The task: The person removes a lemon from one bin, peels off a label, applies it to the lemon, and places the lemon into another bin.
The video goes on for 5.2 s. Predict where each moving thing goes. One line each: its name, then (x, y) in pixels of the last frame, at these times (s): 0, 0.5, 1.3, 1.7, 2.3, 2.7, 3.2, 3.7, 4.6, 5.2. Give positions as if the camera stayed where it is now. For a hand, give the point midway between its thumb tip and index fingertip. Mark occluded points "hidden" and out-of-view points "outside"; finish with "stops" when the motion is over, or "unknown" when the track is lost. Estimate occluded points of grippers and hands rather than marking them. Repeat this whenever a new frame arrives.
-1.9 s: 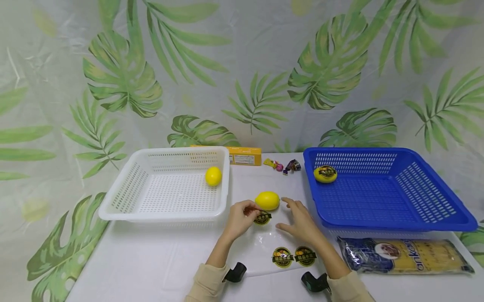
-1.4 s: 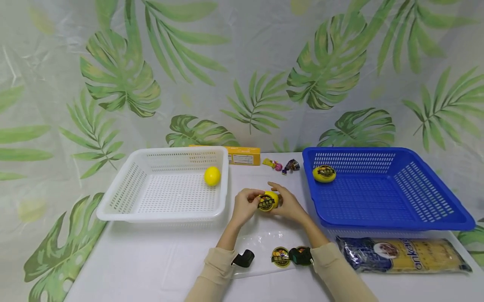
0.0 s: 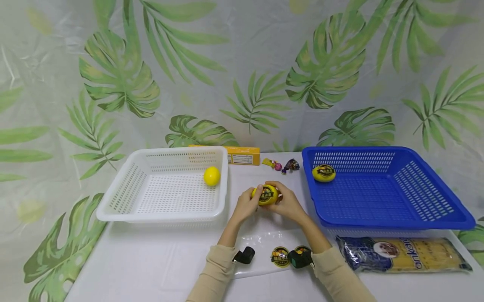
yellow lemon: (265, 195) (265, 193) (269, 189) (270, 188) (270, 192) (269, 193) (269, 192) (306, 172) (347, 171) (345, 174)
round black and gold sticker: (267, 195) (268, 193) (270, 189) (276, 188) (271, 192) (267, 192) (266, 190) (307, 170) (349, 168) (348, 171)
left hand: (265, 189) (263, 189) (266, 187) (267, 187) (266, 189) (261, 190) (260, 189) (287, 187) (318, 194) (318, 195)
right hand: (268, 194) (270, 184) (272, 178) (274, 179) (278, 180) (280, 180) (273, 191) (306, 172) (347, 170) (349, 174)

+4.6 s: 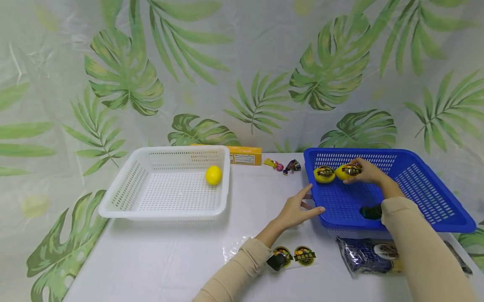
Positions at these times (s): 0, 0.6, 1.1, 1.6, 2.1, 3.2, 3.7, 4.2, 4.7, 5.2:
yellow lemon: (214, 175) (214, 175) (214, 175) (214, 175) (214, 175) (215, 175) (214, 175) (213, 177) (212, 170) (221, 160)
left hand: (319, 195) (319, 196) (311, 196) (242, 158) (210, 154) (219, 171) (220, 172) (221, 174) (219, 167) (228, 159)
right hand: (349, 172) (350, 176) (355, 175) (351, 164) (311, 153) (236, 175) (231, 179) (230, 179) (230, 179) (238, 185)

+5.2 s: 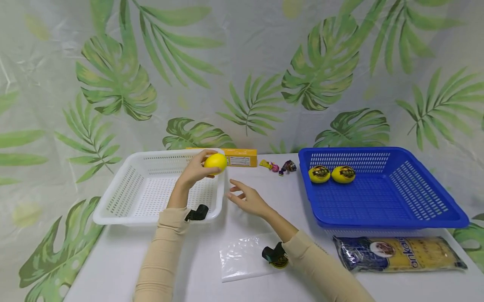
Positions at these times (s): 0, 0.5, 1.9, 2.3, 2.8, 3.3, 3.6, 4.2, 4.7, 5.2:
yellow lemon: (216, 163) (241, 173) (266, 198) stops
round black and gold sticker: (279, 261) (279, 261) (279, 261) (279, 261) (279, 261) (279, 261) (279, 259) (276, 241) (264, 204) (267, 197)
left hand: (223, 161) (246, 171) (270, 196) (269, 195) (275, 211) (285, 245) (285, 251) (278, 232) (262, 195) (265, 186)
right hand: (233, 187) (264, 209) (289, 243) (289, 243) (289, 243) (289, 243) (290, 243) (289, 243) (284, 224) (279, 191)

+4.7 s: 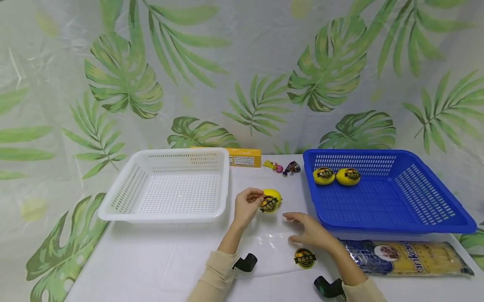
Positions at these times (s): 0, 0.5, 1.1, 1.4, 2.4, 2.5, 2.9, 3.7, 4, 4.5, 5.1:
yellow lemon: (270, 199) (270, 199) (270, 199) (271, 199) (266, 198) (266, 198) (265, 192) (270, 194) (270, 194) (265, 194) (279, 191)
round black and gold sticker: (268, 204) (271, 197) (270, 199) (272, 198) (267, 199) (266, 196) (267, 191) (269, 194) (270, 194) (261, 194) (276, 192)
left hand: (266, 195) (269, 186) (269, 188) (270, 188) (267, 189) (266, 189) (264, 185) (265, 187) (264, 189) (256, 188) (266, 186)
right hand: (288, 225) (283, 192) (284, 197) (277, 200) (270, 199) (270, 197) (273, 185) (276, 183) (280, 183) (277, 185) (282, 191)

